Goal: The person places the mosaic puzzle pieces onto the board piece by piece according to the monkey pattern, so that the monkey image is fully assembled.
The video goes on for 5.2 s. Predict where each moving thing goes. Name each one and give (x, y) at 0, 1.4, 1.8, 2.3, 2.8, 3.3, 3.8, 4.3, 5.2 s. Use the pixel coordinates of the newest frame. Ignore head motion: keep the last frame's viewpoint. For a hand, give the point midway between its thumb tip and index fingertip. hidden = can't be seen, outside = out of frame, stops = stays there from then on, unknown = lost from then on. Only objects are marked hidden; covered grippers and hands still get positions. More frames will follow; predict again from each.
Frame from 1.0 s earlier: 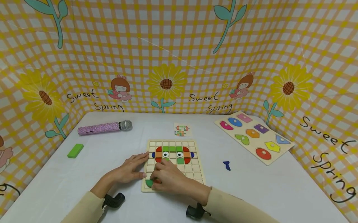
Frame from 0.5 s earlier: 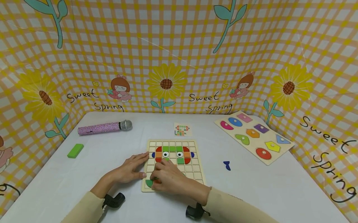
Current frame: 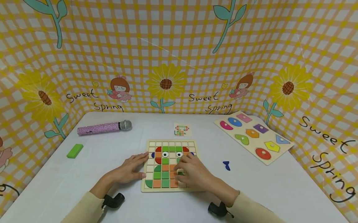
blue semicircle mosaic piece: (226, 163) (224, 163) (224, 164) (202, 164) (170, 169) (154, 173) (149, 174) stops
right hand: (185, 173) (233, 165) (231, 164) (210, 165) (179, 170) (163, 173) (159, 174) (159, 177) (199, 167)

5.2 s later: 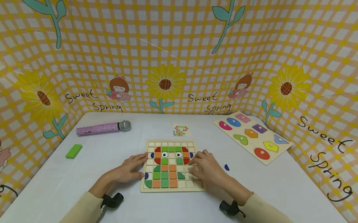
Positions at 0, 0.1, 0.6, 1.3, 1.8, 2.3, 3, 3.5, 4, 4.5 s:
blue semicircle mosaic piece: (227, 167) (227, 167) (227, 165) (226, 162) (225, 161) (199, 161) (160, 167) (151, 167) (149, 168) (147, 168)
right hand: (198, 167) (207, 166) (231, 172) (237, 164) (232, 162) (208, 162) (168, 168) (159, 167) (161, 168) (159, 170)

